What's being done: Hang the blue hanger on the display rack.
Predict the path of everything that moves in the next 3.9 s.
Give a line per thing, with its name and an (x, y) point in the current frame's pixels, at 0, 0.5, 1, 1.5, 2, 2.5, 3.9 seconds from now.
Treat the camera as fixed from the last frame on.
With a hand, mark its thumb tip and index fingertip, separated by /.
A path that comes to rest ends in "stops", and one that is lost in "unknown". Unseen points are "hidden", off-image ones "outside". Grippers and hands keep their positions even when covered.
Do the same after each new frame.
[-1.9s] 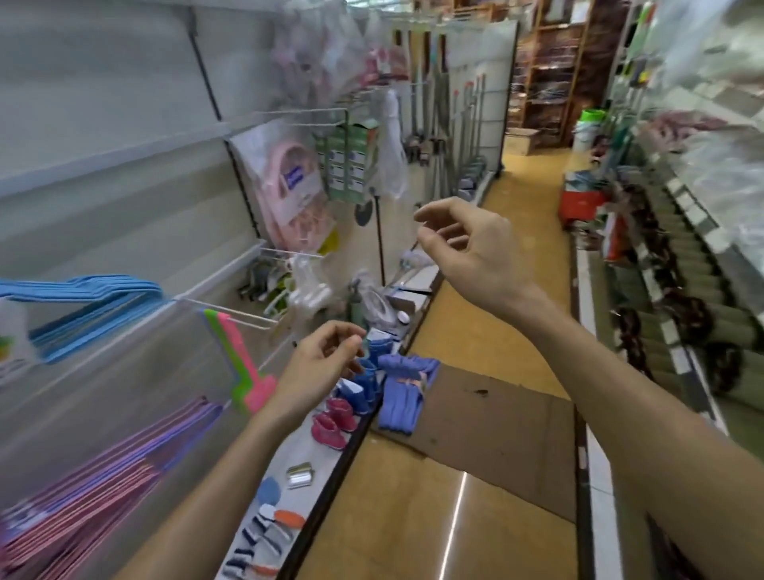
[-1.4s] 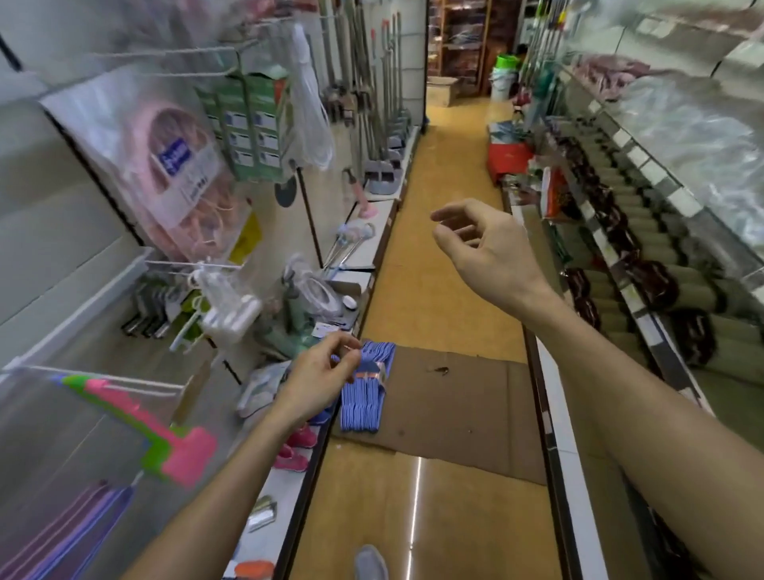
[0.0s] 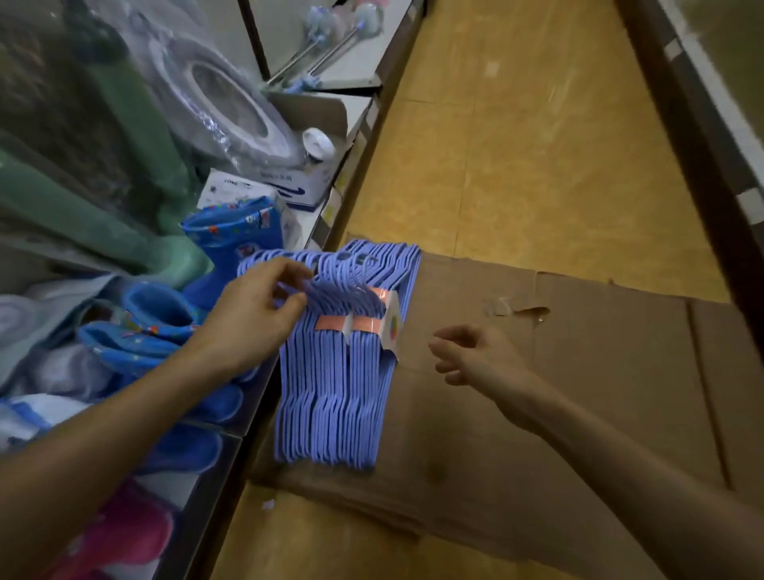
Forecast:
blue hanger bundle with paper labels: (362, 353) (351, 357) (355, 355) (439, 370) (488, 396) (483, 398) (475, 354)
left hand: (303, 295)/(314, 282) (316, 302)/(333, 261) (322, 299)/(342, 259) (439, 307)/(438, 259) (521, 326)/(520, 288) (522, 327)/(520, 292) (423, 303)/(438, 310)
right hand: (430, 338)/(433, 334) (353, 380)/(356, 372) (342, 375)/(336, 372) (445, 404)/(429, 402) (482, 424)/(473, 412) (443, 432)/(522, 370) (509, 398)/(534, 343)

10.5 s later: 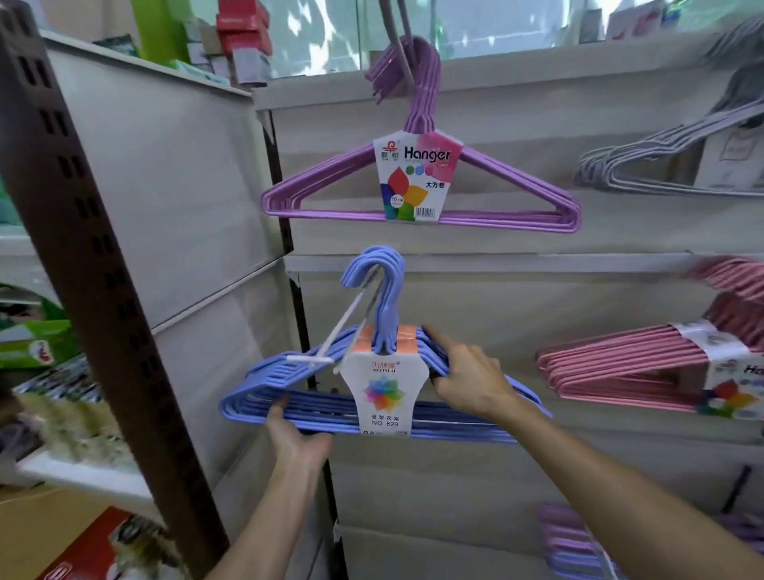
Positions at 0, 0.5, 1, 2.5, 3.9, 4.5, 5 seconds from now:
blue hanger bundle with paper labels: (383, 385) (382, 369) (374, 375) hidden hidden hidden hidden
left hand: (294, 389)/(305, 382) (311, 374)/(319, 363) (311, 360)/(320, 361) unknown
right hand: (437, 371)/(423, 320) (430, 365)/(424, 314) (426, 382)/(424, 323) unknown

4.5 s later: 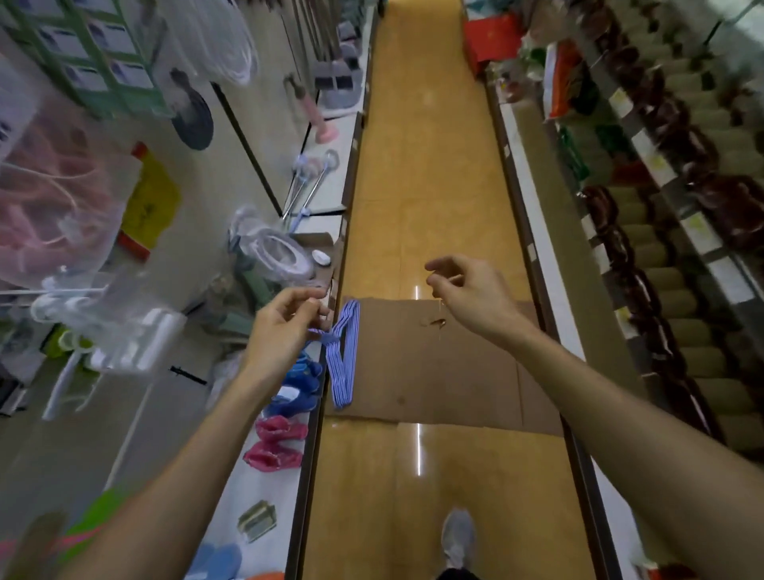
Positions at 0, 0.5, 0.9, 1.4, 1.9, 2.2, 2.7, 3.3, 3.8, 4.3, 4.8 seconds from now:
unlabeled blue hanger bundle: (341, 353) (341, 353) (341, 353) (343, 353) (354, 344) (372, 333) (397, 316) (398, 314) (398, 293) (374, 187) (330, 66)
left hand: (313, 304)/(325, 298) (317, 325)/(322, 322) (323, 333)/(323, 328) (322, 332)/(321, 324) (329, 326)/(330, 324) (346, 323)/(347, 320) (362, 324)/(355, 320) (365, 321)/(366, 318) (353, 287)/(358, 286) (287, 164)/(294, 161) outside
right hand: (433, 272)/(426, 263) (402, 323)/(399, 320) (377, 347)/(376, 344) (334, 366)/(341, 361) (338, 363)/(347, 357) (365, 353)/(374, 349) (397, 345)/(401, 346) (417, 334)/(418, 338) (431, 296)/(435, 284) (450, 141)/(448, 134) outside

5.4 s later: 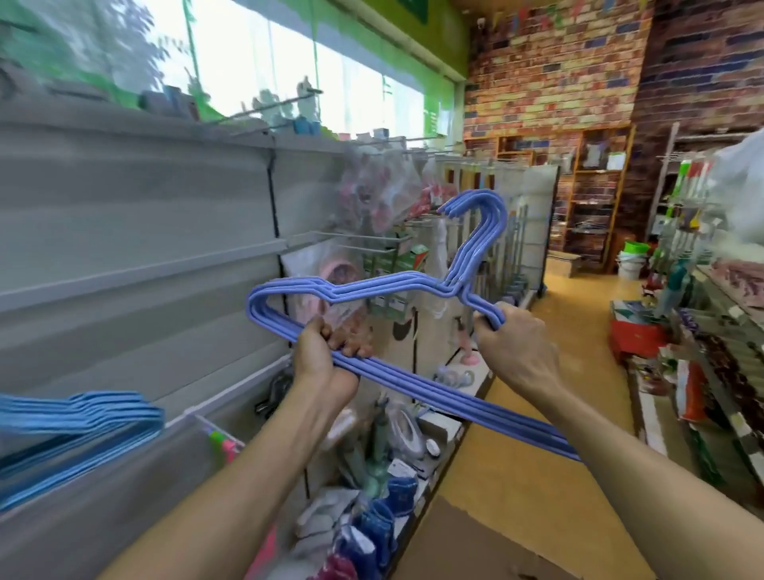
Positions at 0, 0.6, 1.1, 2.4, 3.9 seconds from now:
unlabeled blue hanger bundle: (412, 332) (234, 332) outside hidden hidden
left hand: (331, 320)/(325, 337) (83, 351)/(76, 377) outside unknown
right hand: (482, 315)/(490, 336) (314, 295)/(320, 308) (40, 423)/(54, 441) unknown

